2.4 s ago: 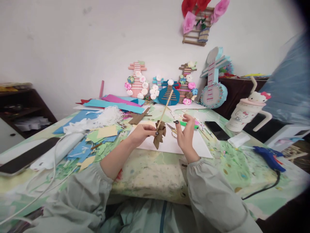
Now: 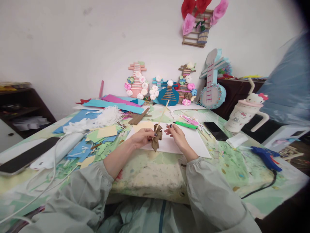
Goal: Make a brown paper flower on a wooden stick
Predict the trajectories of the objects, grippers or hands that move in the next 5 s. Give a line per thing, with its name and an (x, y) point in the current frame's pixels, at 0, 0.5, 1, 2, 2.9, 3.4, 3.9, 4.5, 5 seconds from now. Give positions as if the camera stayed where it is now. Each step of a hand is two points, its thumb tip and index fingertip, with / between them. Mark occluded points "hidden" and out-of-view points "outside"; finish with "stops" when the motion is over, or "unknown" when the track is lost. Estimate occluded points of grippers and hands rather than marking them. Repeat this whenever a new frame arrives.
brown paper flower strip: (157, 137) (157, 137) (157, 137) (157, 138) (154, 132) (157, 127) stops
thin wooden stick: (163, 113) (163, 113) (164, 113) (164, 115) (161, 110) (174, 126) stops
left hand: (157, 135)/(157, 134) (157, 135)/(155, 134) (157, 135)/(157, 135) (157, 136)/(153, 135) (156, 132)/(150, 131) (153, 135)/(153, 136) stops

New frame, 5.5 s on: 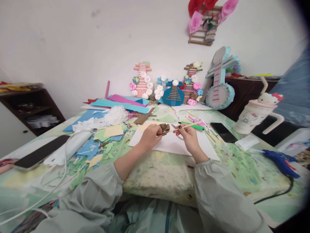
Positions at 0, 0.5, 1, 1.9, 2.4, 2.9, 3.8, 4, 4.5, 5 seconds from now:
brown paper flower strip: (164, 129) (161, 126) (168, 135) (165, 130) (167, 131) (170, 146) (169, 148) (169, 147) stops
thin wooden stick: (186, 126) (202, 125) (178, 129) (182, 129) (185, 130) (182, 131) (175, 134) stops
left hand: (160, 135)/(161, 135) (160, 128)/(157, 126) (164, 133)/(165, 131) (161, 130)/(159, 129) (164, 138)/(163, 129) (167, 140)/(166, 138) (170, 144)/(165, 136) (168, 143)/(165, 135) stops
right hand: (178, 126)/(176, 129) (197, 121)/(196, 122) (172, 136)/(173, 128) (175, 132)/(175, 126) (177, 132)/(176, 126) (175, 134)/(176, 130) (172, 141)/(168, 134) (171, 139)/(168, 134) (170, 138)/(171, 138) (170, 138)/(170, 138)

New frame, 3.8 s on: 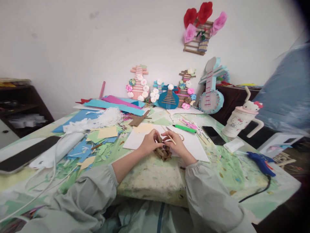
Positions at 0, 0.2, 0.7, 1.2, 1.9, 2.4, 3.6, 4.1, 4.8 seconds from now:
brown paper flower strip: (163, 150) (162, 149) (162, 149) (160, 149) (158, 148) (154, 144) (155, 149) (156, 150) (157, 151)
thin wooden stick: (169, 137) (169, 136) (169, 137) (168, 138) (170, 130) (161, 132) (162, 140) stops
left hand: (163, 145)/(159, 138) (162, 145)/(159, 137) (162, 144)/(161, 136) (162, 144)/(160, 135) (160, 139)/(160, 138) (156, 136)/(156, 134) (159, 137)/(160, 138) (160, 139)/(160, 138) (159, 141)/(160, 139)
right hand: (166, 143)/(162, 136) (165, 141)/(162, 136) (164, 140)/(165, 140) (164, 140)/(164, 140) (172, 133)/(168, 130) (174, 141)/(166, 133) (166, 139)/(163, 141) (164, 139)/(163, 140) (163, 139)/(165, 141)

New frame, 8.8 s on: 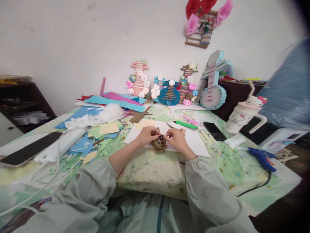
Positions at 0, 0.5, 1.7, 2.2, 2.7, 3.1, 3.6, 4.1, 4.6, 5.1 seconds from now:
brown paper flower strip: (159, 142) (160, 143) (161, 142) (161, 142) (159, 141) (160, 134) stops
left hand: (159, 136)/(160, 135) (160, 137)/(160, 137) (161, 138)/(160, 136) (160, 138)/(160, 137) (157, 137)/(159, 137) (160, 133)/(161, 127) (160, 132)/(158, 124) (163, 130)/(159, 129) stops

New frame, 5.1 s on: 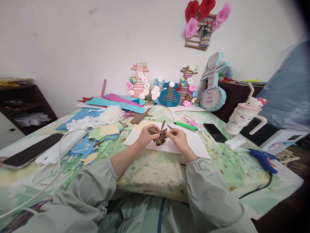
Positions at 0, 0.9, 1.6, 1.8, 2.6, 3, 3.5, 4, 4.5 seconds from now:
brown paper flower strip: (160, 136) (159, 136) (157, 142) stops
thin wooden stick: (166, 133) (165, 134) (163, 137) stops
right hand: (165, 132)/(168, 136) (163, 133)/(169, 139) (162, 137)/(167, 141) stops

